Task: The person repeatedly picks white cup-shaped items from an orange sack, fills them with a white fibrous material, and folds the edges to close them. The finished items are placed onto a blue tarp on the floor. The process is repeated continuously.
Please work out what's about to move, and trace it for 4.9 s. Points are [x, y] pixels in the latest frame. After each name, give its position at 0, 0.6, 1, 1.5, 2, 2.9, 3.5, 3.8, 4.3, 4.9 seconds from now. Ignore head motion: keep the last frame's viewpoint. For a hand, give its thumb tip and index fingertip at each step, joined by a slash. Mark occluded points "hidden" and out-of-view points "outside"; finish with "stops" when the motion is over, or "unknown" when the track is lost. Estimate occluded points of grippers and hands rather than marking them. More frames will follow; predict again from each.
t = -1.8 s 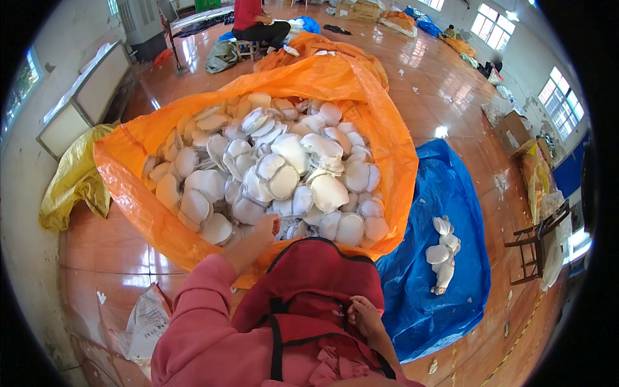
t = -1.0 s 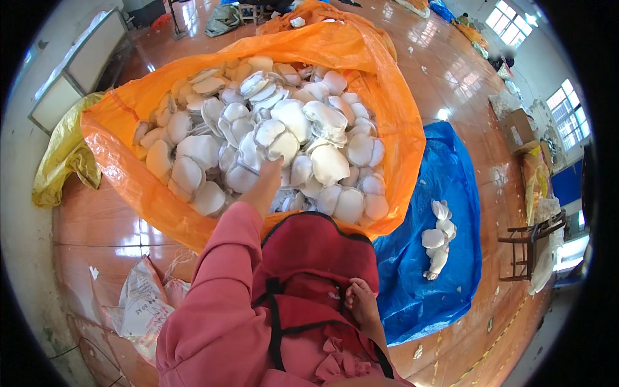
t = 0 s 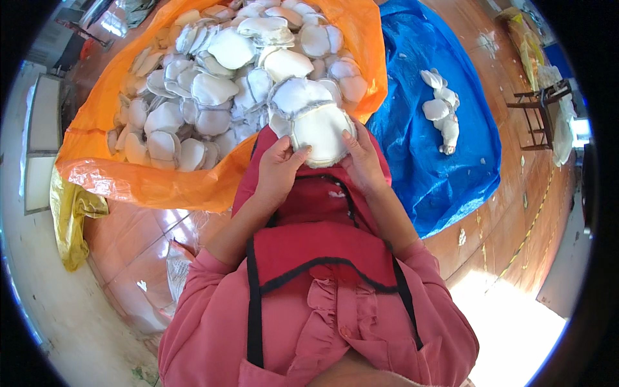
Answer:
stack of white fabric pads: [311, 121] [308, 133] [297, 146] [301, 134] [310, 131] [307, 153] [310, 155] [312, 155] [313, 154] [330, 145]
left hand: [308, 148]/[309, 139] [285, 147]/[288, 134] [254, 159]/[275, 147] [254, 142]/[274, 138] [283, 141]/[294, 138] [301, 152]/[302, 155] [308, 164]/[301, 159] [309, 167]/[304, 160] [307, 183]/[316, 176] [316, 160]/[309, 140]
right hand: [347, 131]/[345, 115] [362, 133]/[363, 134] [343, 132]/[336, 119] [333, 137]/[334, 130] [339, 131]/[333, 137] [313, 166]/[314, 162] [321, 170]/[317, 170] [322, 170]/[318, 173] [327, 163]/[325, 165] [357, 137]/[350, 123]

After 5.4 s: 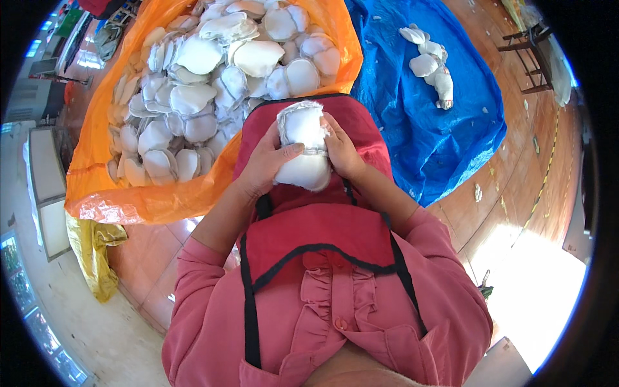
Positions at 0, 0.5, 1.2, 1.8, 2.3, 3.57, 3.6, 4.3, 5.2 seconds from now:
stack of white fabric pads: [303, 144] [306, 154] [308, 178] [312, 189] [306, 200] [304, 189] [304, 189] [312, 197] [301, 180]
left hand: [303, 146]/[298, 118] [311, 163]/[307, 148] [298, 198]/[310, 164] [292, 199]/[307, 170] [296, 176]/[308, 179] [297, 203]/[296, 173] [298, 208]/[297, 175] [309, 215]/[305, 185] [295, 175]/[288, 154]
right hand: [322, 118]/[306, 115] [317, 123]/[310, 121] [314, 123]/[291, 146] [313, 159]/[297, 171] [304, 172]/[304, 188] [312, 183]/[308, 176] [312, 184]/[308, 177] [331, 213]/[314, 186] [313, 201]/[309, 166]

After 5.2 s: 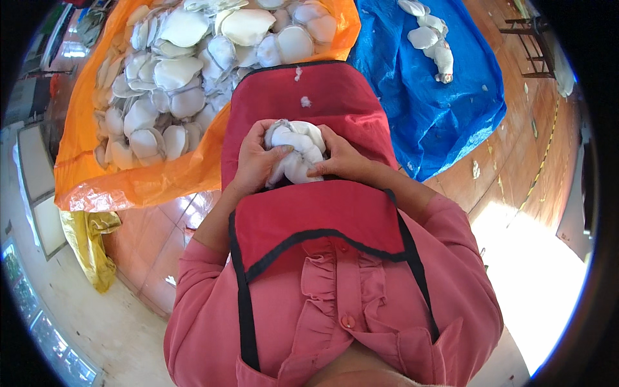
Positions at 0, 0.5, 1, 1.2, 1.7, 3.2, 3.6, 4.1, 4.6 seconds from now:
stack of white fabric pads: [295, 152] [294, 154] [294, 158] [297, 157] [294, 162] [276, 142] stops
left hand: [289, 146]/[281, 124] [293, 148]/[286, 130] [286, 168]/[282, 142] [287, 164]/[279, 141] [281, 169]/[270, 155] [267, 145]/[254, 130] [267, 144]/[256, 133] [266, 140]/[257, 131] [267, 158]/[265, 144]
right hand: [308, 175]/[304, 137] [308, 171]/[307, 137] [304, 177]/[299, 142] [306, 177]/[297, 145] [308, 179]/[293, 148] [273, 135]/[277, 121] [290, 147]/[280, 129] [283, 143]/[279, 129] [274, 141]/[282, 130]

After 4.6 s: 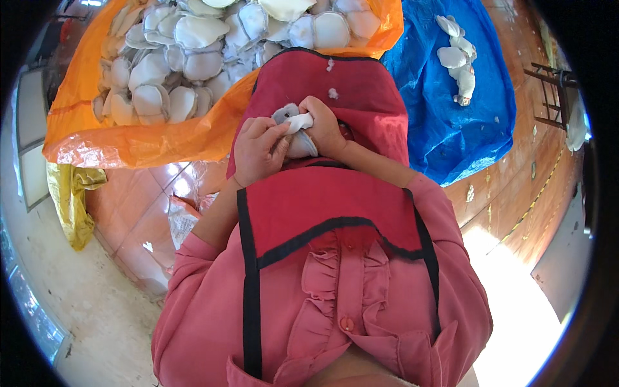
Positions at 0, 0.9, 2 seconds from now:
left hand: [284, 141]/[287, 126] [278, 132]/[278, 121] [282, 117]/[278, 114]
right hand: [293, 124]/[303, 114] [298, 126]/[303, 118] [304, 134]/[304, 120]

